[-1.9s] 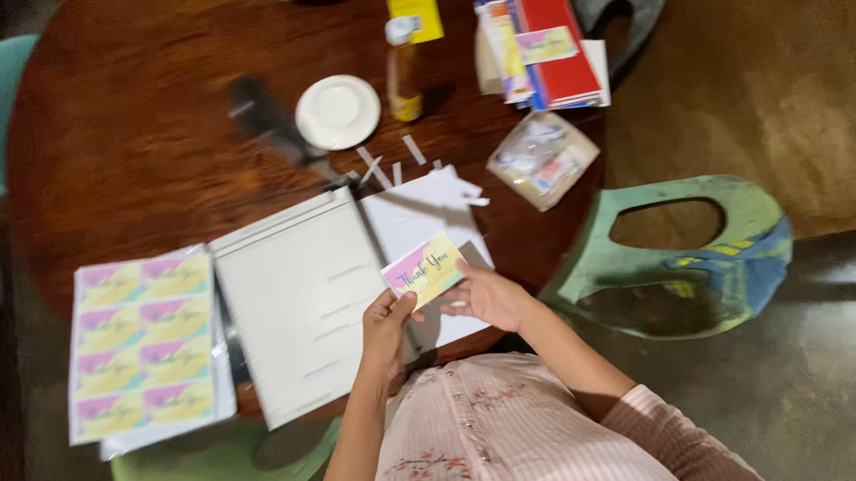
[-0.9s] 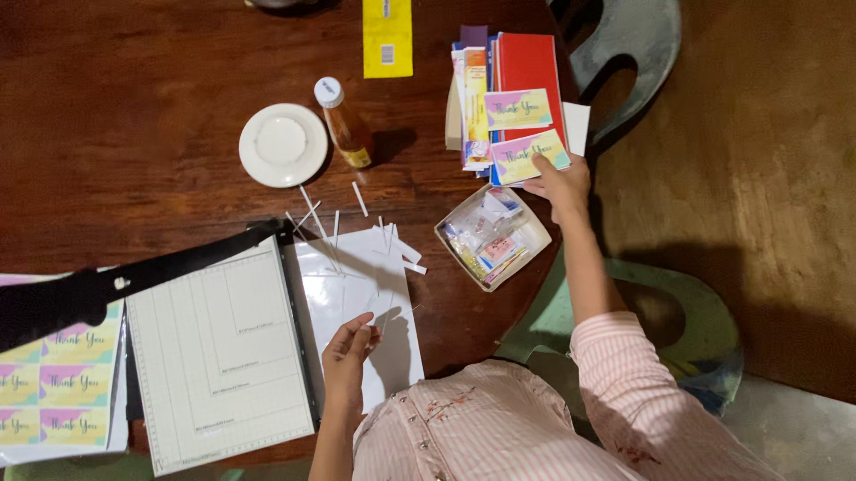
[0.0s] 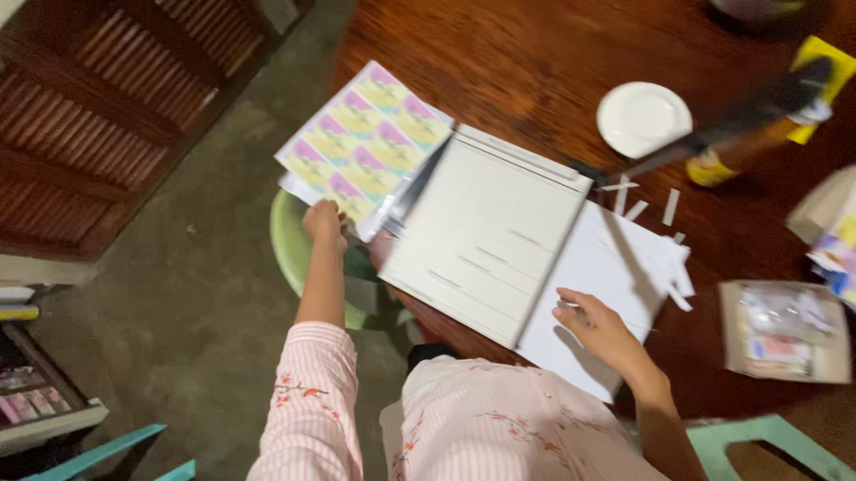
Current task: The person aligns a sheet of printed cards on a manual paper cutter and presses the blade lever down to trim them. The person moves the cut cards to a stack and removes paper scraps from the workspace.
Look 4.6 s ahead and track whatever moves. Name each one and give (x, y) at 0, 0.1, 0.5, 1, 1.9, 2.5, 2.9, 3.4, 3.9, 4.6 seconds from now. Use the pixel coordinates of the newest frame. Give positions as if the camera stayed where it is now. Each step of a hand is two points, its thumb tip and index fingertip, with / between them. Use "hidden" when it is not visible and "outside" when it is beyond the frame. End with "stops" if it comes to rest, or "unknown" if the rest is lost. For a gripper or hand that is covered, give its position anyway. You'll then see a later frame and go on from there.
printed sheet of Thank You cards: (365, 143) (376, 143) (363, 146) (354, 160) (458, 233) (470, 241) (458, 207) (452, 221) (441, 222) (474, 236)
left hand: (330, 199)/(330, 193) (325, 189)/(327, 194) (326, 191)/(328, 193) (284, 186)/(278, 182) (361, 224)/(305, 191) (405, 234)/(420, 225) (411, 211)/(413, 202) (401, 222)/(404, 211) (364, 256)/(373, 247) (418, 227)/(414, 232)
right hand: (557, 311)/(559, 294) (529, 305)/(534, 288) (503, 294)/(514, 282) (486, 199)/(500, 189) (513, 247)/(513, 229) (561, 264)/(580, 225) (493, 235)/(503, 221) (479, 231)/(486, 220) (463, 246)/(470, 245) (559, 252)/(547, 246)

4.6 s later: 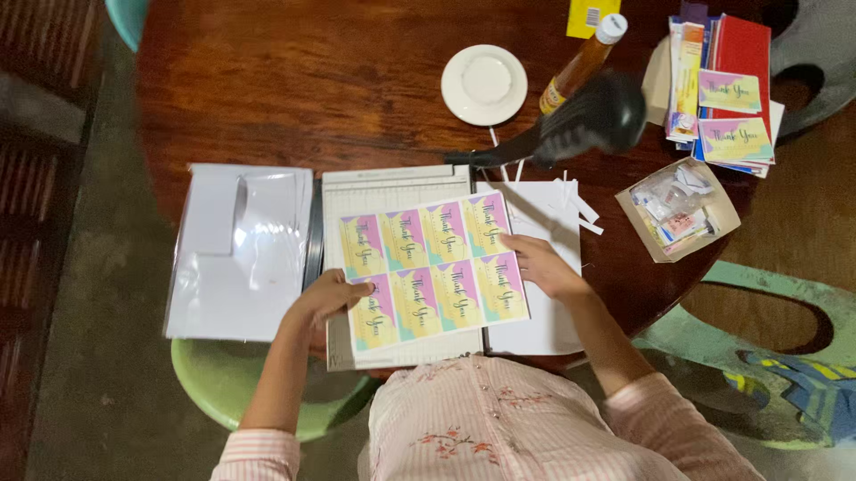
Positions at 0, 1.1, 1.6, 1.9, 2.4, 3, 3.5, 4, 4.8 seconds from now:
printed sheet of Thank You cards: (432, 271) (430, 245) stops
left hand: (373, 287)/(371, 293) (455, 214)/(458, 189) stops
right hand: (511, 239)/(495, 236) (489, 227)/(480, 227) stops

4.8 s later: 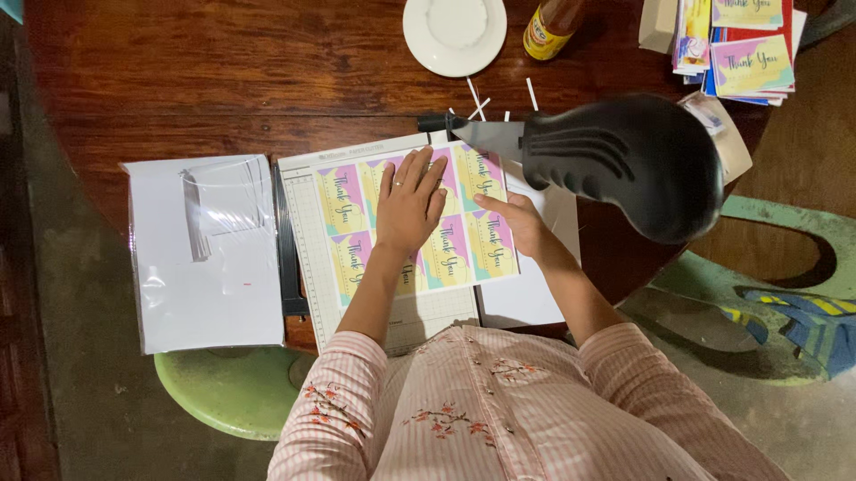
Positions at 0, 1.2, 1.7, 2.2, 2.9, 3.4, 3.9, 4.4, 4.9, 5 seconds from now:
right hand: (480, 198)/(470, 196) (483, 198)/(476, 203) (470, 207)/(482, 174) (475, 205)/(496, 184) (476, 205)/(475, 205) stops

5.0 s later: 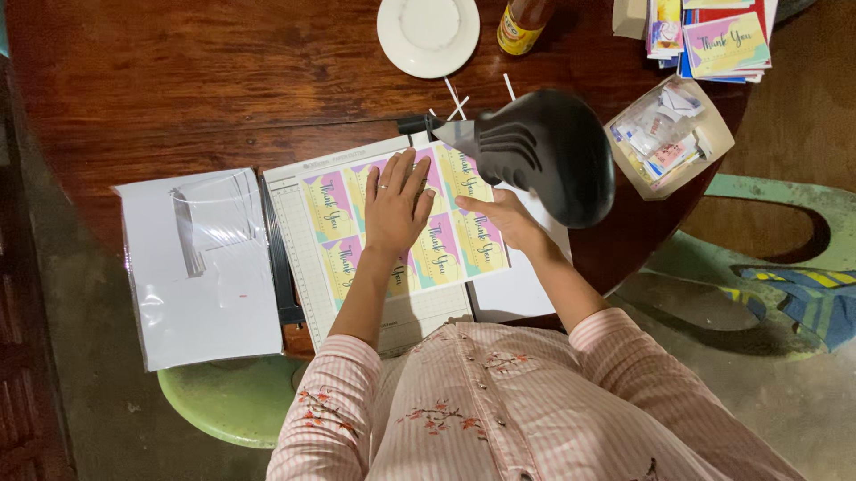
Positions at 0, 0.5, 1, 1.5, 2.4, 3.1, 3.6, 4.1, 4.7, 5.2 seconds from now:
printed sheet of Thank You cards: (405, 227) (406, 227) (408, 222) (404, 218) (376, 225) (375, 228) (379, 221) (424, 215) stops
paper cutter blade lever with black handle: (530, 150) (530, 150) (530, 150) (498, 111) (460, 273) (458, 262) (508, 241) (532, 124) stops
left hand: (429, 192)/(425, 161) (430, 192)/(425, 161) (428, 192)/(423, 160) (422, 186)/(420, 154) (427, 194)/(420, 150) (430, 202)/(420, 156) (412, 188)/(403, 156) (430, 201)/(432, 166) (429, 189)/(427, 153) (428, 188)/(429, 153)
right hand: (459, 201)/(461, 201) (459, 201)/(464, 199) (466, 200)/(463, 198) (561, 98)/(527, 82) (482, 385)/(483, 367) (484, 351)/(478, 361) (610, 280)/(496, 235) (461, 185)/(455, 176) (453, 183)/(473, 161) (455, 182)/(482, 188)

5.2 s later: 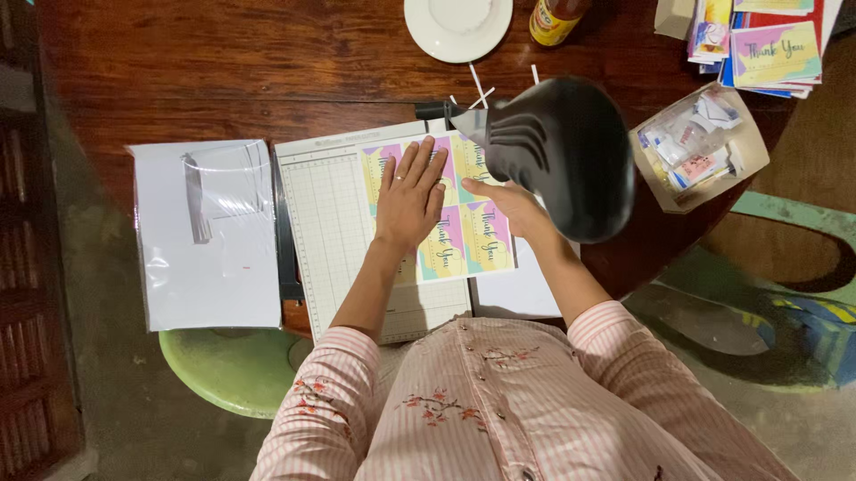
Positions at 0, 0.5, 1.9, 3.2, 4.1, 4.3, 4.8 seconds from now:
printed sheet of Thank You cards: (436, 208) (437, 209) (435, 211) (404, 210) stops
paper cutter blade lever with black handle: (546, 147) (546, 147) (546, 147) (474, 302) (464, 262) (456, 258) (461, 255)
left hand: (438, 186)/(441, 150) (439, 185)/(443, 150) (439, 187)/(440, 152) (433, 182)/(434, 142) (440, 199)/(440, 168) (437, 214)/(438, 183) (443, 219)/(440, 182)
right hand: (467, 180)/(495, 188) (468, 192)/(478, 188) (473, 211)/(468, 199) (492, 409)/(491, 370) (484, 360)/(472, 380) (478, 361)/(467, 380) (469, 381)/(479, 359)

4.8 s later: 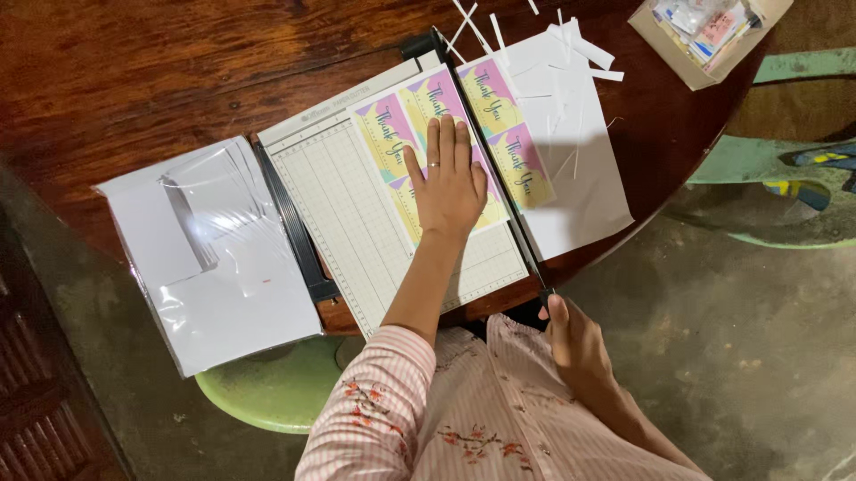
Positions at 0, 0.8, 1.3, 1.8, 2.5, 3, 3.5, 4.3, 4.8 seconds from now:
printed sheet of Thank You cards: (428, 164) (437, 161) (474, 157) (482, 142) stops
paper cutter blade lever with black handle: (506, 194) outside outside stops
left hand: (472, 165)/(460, 125) (465, 160)/(438, 125) (483, 155)/(471, 117) (455, 121)/(445, 82) stops
right hand: (550, 319)/(549, 298) (795, 76)/(678, 51) (496, 127)/(501, 113) (486, 114)/(479, 111) (484, 108)/(477, 106) (491, 133)/(485, 122) stops

